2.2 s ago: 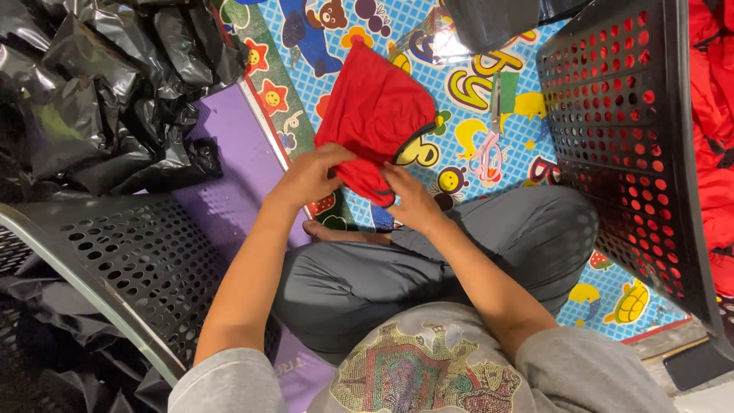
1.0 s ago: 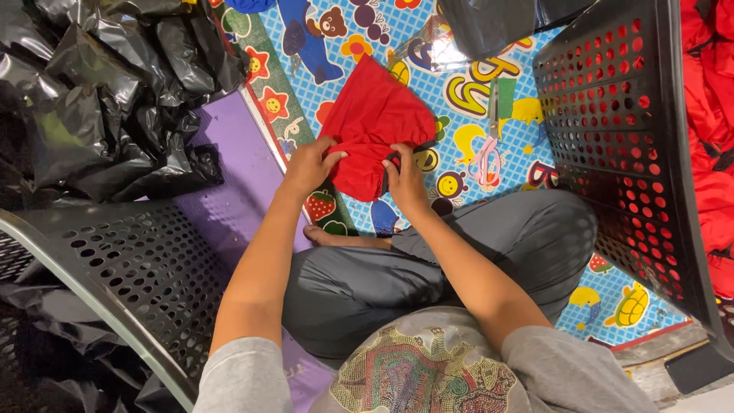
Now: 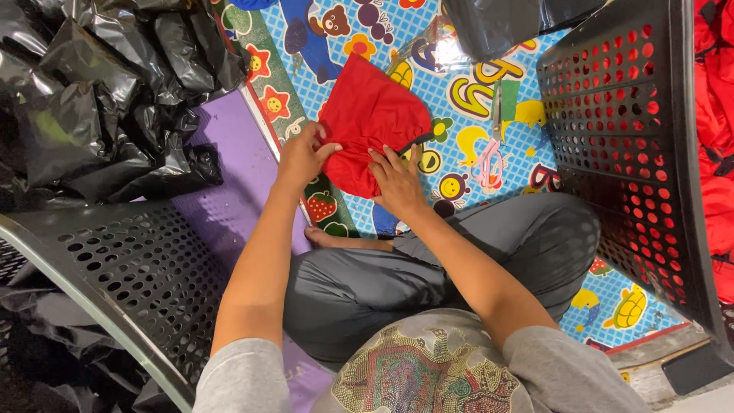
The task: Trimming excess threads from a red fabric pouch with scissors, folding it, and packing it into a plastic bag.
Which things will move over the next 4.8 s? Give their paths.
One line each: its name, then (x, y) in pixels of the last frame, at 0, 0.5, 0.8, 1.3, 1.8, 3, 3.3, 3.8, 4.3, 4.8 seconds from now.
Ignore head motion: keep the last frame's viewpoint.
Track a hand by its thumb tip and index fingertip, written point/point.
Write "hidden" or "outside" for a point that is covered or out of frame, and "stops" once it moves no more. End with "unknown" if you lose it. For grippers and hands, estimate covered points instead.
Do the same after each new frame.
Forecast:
red fabric pouch: (372, 126) (368, 124) (370, 123) (376, 107) (373, 101) (375, 83) (380, 88) (393, 111) (396, 138) (403, 146)
left hand: (340, 148)/(323, 139) (329, 167)/(336, 154) (334, 146)/(334, 138) (334, 97)/(334, 110) (332, 76)/(331, 75) (400, 119)/(398, 88) (386, 128)/(397, 94) (391, 163)/(398, 132) (380, 181)/(398, 158) (373, 184)/(390, 158)
right hand: (375, 194)/(371, 164) (387, 166)/(390, 140) (380, 165)/(401, 128) (385, 133)/(415, 108) (404, 111)/(411, 104) (407, 111)/(421, 109) (405, 131)/(419, 130) (425, 107)/(451, 94) (417, 87)/(437, 76) (429, 95)/(436, 99)

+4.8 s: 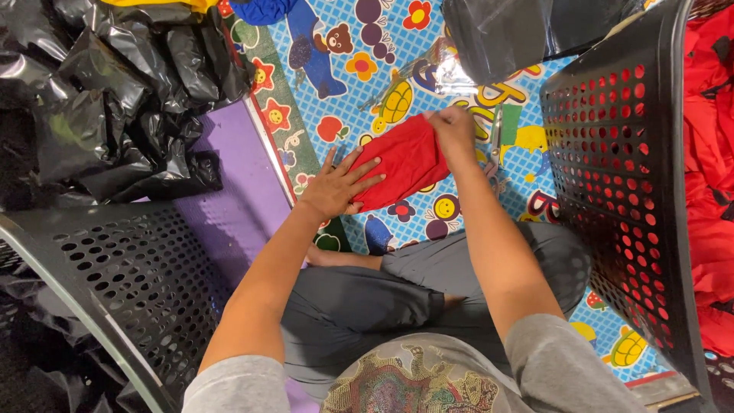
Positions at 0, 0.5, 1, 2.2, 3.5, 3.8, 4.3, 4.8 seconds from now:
left hand: (363, 199)/(382, 174) (354, 202)/(375, 165) (374, 180)/(364, 146) (378, 189)/(367, 155) (378, 189)/(367, 155) (378, 190)/(367, 155) (378, 188)/(366, 152) (369, 191)/(358, 154)
right hand: (424, 115)/(432, 120) (394, 150)/(400, 120) (375, 183)/(378, 145) (429, 127)/(420, 120) (439, 126)/(436, 106) (425, 135)/(422, 122) (389, 135)/(401, 110) (387, 171)/(393, 138)

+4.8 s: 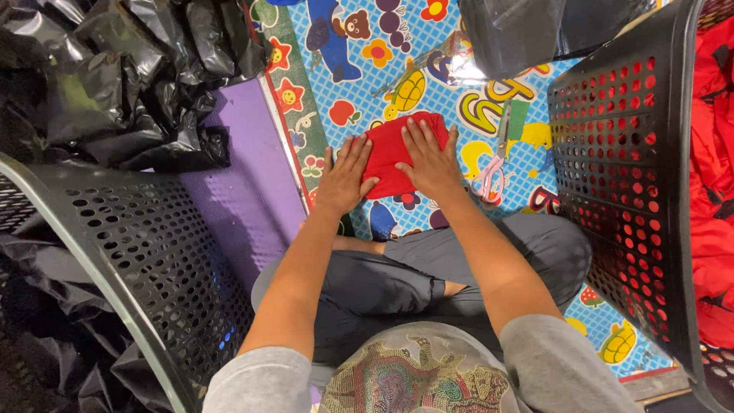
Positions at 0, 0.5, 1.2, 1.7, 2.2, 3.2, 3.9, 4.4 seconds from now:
red fabric pouch: (398, 156) (395, 149) (400, 140) (396, 145) (395, 140) (392, 135) (396, 142) (395, 142)
left hand: (378, 180)/(369, 143) (379, 183)/(359, 142) (364, 211)/(363, 149) (358, 184)/(374, 164) (380, 140)/(374, 131) (390, 149)/(394, 115) (400, 169)/(390, 119) (383, 160)/(387, 124)
right hand: (396, 161)/(403, 129) (385, 176)/(381, 146) (372, 219)/(377, 162) (390, 188)/(388, 163) (403, 149)/(415, 130) (381, 160)/(389, 127) (393, 173)/(403, 130) (407, 162)/(401, 135)

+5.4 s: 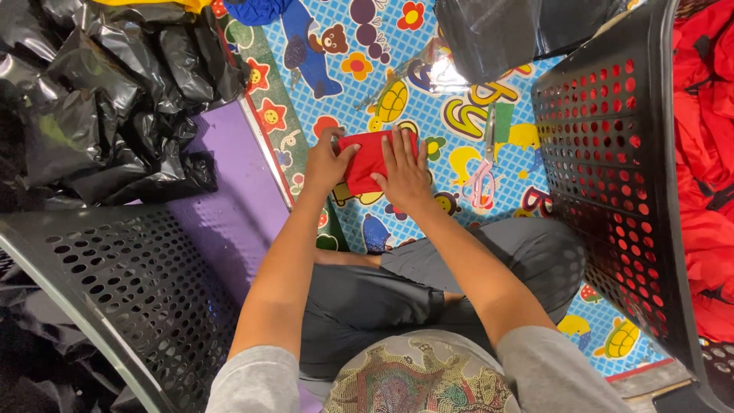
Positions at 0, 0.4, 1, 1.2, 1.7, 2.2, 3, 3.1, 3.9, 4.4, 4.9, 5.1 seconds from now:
red fabric pouch: (376, 162) (376, 163) (378, 161) (377, 158) (374, 157) (372, 159) (383, 158) (383, 158) (399, 177) (393, 185) (389, 192) (389, 192)
clear plastic bag: (468, 42) (468, 42) (468, 42) (468, 42) (468, 42) (468, 42) (468, 42) (468, 42) (452, 48) (415, 106) (358, 151) (326, 140)
left hand: (356, 146)/(343, 136) (378, 184)/(364, 144) (378, 166)/(369, 133) (378, 164)/(366, 131) (379, 163)/(366, 131) (378, 165)/(366, 130) (379, 164)/(368, 131) (379, 164)/(368, 130) (397, 181)/(384, 146) (380, 169)/(375, 146) (295, 130)/(312, 126) (296, 137)/(289, 137)
right hand: (374, 172)/(384, 137) (376, 178)/(390, 141) (375, 185)/(388, 138) (376, 183)/(387, 134) (371, 161)/(379, 127) (373, 159)/(380, 124) (469, 91)/(472, 94) (473, 77)/(477, 87) (443, 95)/(456, 95) (414, 127)/(424, 123) (399, 155)/(405, 139) (397, 164)/(401, 146)

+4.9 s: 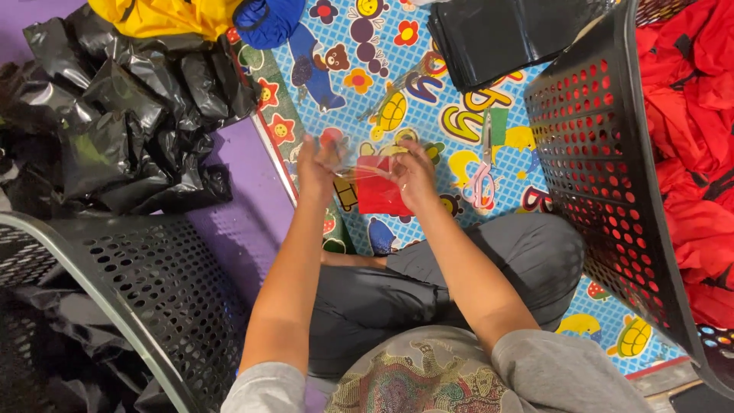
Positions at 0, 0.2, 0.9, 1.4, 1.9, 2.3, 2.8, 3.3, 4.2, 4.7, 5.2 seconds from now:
red fabric pouch: (388, 186) (388, 186) (397, 191) (390, 196) (394, 195) (393, 179) (404, 156) (415, 180) (405, 195) (394, 226) (394, 230)
clear plastic bag: (358, 149) (329, 142) (237, 156) (243, 168) (243, 168) (243, 168) (243, 168) (333, 158) (344, 172) (347, 168) (351, 166)
left hand: (301, 135)/(316, 133) (302, 144)/(295, 144) (257, 176)/(248, 171) (306, 182)/(310, 191) (387, 207)/(364, 189) (388, 191)/(368, 172) (317, 168)/(294, 155) (351, 187)/(349, 173) (367, 186)/(361, 183) (362, 191)/(360, 185) (353, 182)/(350, 175)
right hand: (397, 154)/(403, 140) (396, 163)/(400, 146) (380, 186)/(381, 172) (397, 195)/(415, 161) (394, 196)/(422, 179) (405, 173)/(421, 160) (403, 157)/(422, 141) (411, 180)/(427, 162) (404, 192)/(413, 183) (385, 224)/(383, 203) (390, 228)/(388, 214)

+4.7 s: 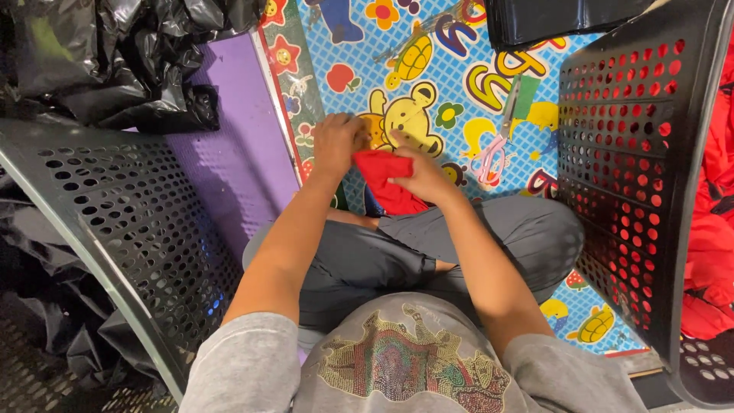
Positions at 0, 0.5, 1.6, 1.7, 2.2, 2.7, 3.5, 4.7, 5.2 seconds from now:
red fabric pouch: (392, 180) (391, 184) (392, 184) (394, 184) (425, 146) (426, 154) (425, 148) (430, 163) (433, 170)
clear plastic bag: (352, 106) (358, 103) (368, 96) (368, 98) (374, 81) (360, 60) (367, 116) (360, 97) (359, 95)
left hand: (363, 136)/(361, 129) (355, 124)/(353, 115) (370, 126)/(363, 120) (375, 147)/(370, 127) (365, 115)/(369, 117) (345, 106)/(326, 85) (376, 153)/(359, 165) (395, 141)/(391, 145) (383, 138)/(384, 136)
right hand: (383, 176)/(384, 153) (387, 181)/(387, 166) (388, 183)/(388, 162) (388, 182)/(389, 161) (421, 145)/(436, 126) (423, 152)/(431, 125) (420, 148)/(433, 130) (424, 158)/(435, 142) (427, 166)/(441, 148)

